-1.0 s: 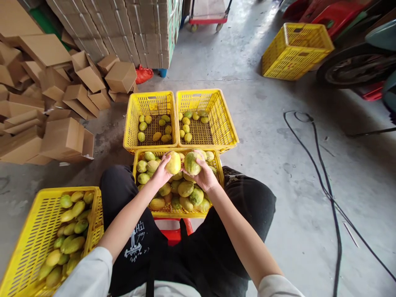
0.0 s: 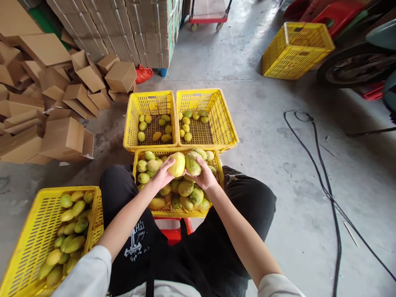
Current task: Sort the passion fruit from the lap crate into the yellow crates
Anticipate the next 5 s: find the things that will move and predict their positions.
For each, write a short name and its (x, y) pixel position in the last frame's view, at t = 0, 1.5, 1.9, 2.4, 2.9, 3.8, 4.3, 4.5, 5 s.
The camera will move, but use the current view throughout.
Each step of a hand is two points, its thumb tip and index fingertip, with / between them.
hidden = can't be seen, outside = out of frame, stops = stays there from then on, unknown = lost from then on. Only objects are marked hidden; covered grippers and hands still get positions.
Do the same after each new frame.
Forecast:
small yellow passion fruit: (177, 164) (171, 159) (173, 164) (173, 160) (172, 163) (173, 162) (171, 161) (170, 160) (173, 163)
left hand: (175, 160)/(179, 155) (165, 152)/(172, 151) (172, 155)/(178, 156) (166, 153)/(173, 152) (169, 154)/(175, 155) (171, 155)/(172, 154) (165, 154)/(171, 153) (165, 153)/(173, 153) (169, 155)/(175, 153)
right hand: (196, 158)/(193, 153) (203, 155)/(198, 152) (196, 158)/(191, 155) (204, 156)/(195, 152) (196, 158)/(192, 154) (195, 157)/(192, 152) (199, 156)/(192, 152) stops

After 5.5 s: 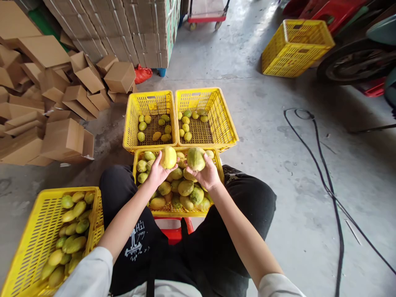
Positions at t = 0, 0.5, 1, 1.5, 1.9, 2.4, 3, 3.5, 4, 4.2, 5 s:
small yellow passion fruit: (168, 158) (172, 160) (171, 159) (175, 162) (173, 160) (172, 162) (169, 157) (172, 163) (172, 159) (168, 159) (168, 159)
left hand: (162, 151)/(170, 150) (166, 154)/(171, 152) (167, 154)/(171, 149) (175, 157)/(177, 154) (166, 154)/(173, 153) (168, 154)/(174, 152) (161, 151)/(168, 149) (169, 154)/(173, 153) (165, 154)/(171, 151) (162, 152)/(169, 149) (160, 153)/(170, 152)
right hand: (201, 154)/(193, 151) (201, 155)/(192, 152) (199, 155)/(194, 152) (194, 158)/(194, 152) (202, 156)/(196, 149) (195, 158)/(190, 153) (205, 154)/(197, 151) (196, 155)/(193, 152) (204, 155)/(196, 150) (209, 152)/(198, 150) (206, 155)/(197, 147)

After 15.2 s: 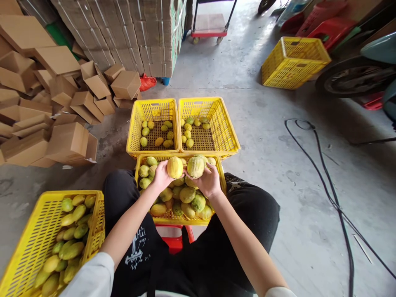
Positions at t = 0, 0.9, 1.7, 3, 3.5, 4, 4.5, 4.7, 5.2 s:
small yellow passion fruit: (175, 167) (176, 167) (173, 165) (173, 165) (170, 166) (170, 172) (169, 177) (172, 178) (192, 139)
striped yellow-green passion fruit: (196, 167) (194, 170) (200, 167) (197, 166) (198, 168) (200, 174) (160, 137) (148, 137) (148, 137)
right hand: (205, 163)/(197, 158) (199, 161)/(193, 161) (205, 161)/(201, 160) (206, 163)/(198, 159) (203, 161)/(200, 161) (201, 165)/(201, 166) (204, 161)/(202, 160) (204, 167)/(206, 166) (202, 168)/(203, 165)

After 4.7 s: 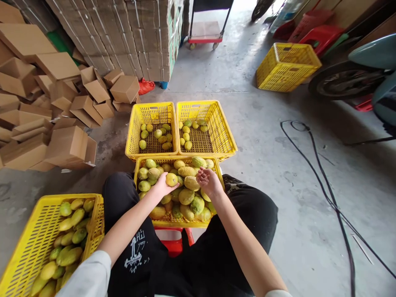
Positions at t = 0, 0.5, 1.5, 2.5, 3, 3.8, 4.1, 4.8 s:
small yellow passion fruit: (171, 180) (191, 142) stops
orange-yellow passion fruit: (158, 213) (158, 213) (158, 213) hidden hidden (172, 184) (160, 173) (163, 180)
large green passion fruit: (197, 205) (197, 205) (197, 205) (197, 205) (197, 205) (188, 208) (189, 200) (192, 179)
left hand: (169, 170)/(170, 170) (152, 148)/(165, 142) (166, 181)/(164, 179) (162, 220)/(163, 210) (159, 220)/(163, 210) (169, 176)/(178, 179) (157, 161)/(168, 165) (156, 165)/(170, 170)
right hand: (203, 168)/(204, 167) (201, 170)/(202, 167) (191, 172)/(190, 174) (179, 202)/(180, 207) (197, 207)/(196, 204) (188, 203)/(190, 201) unknown

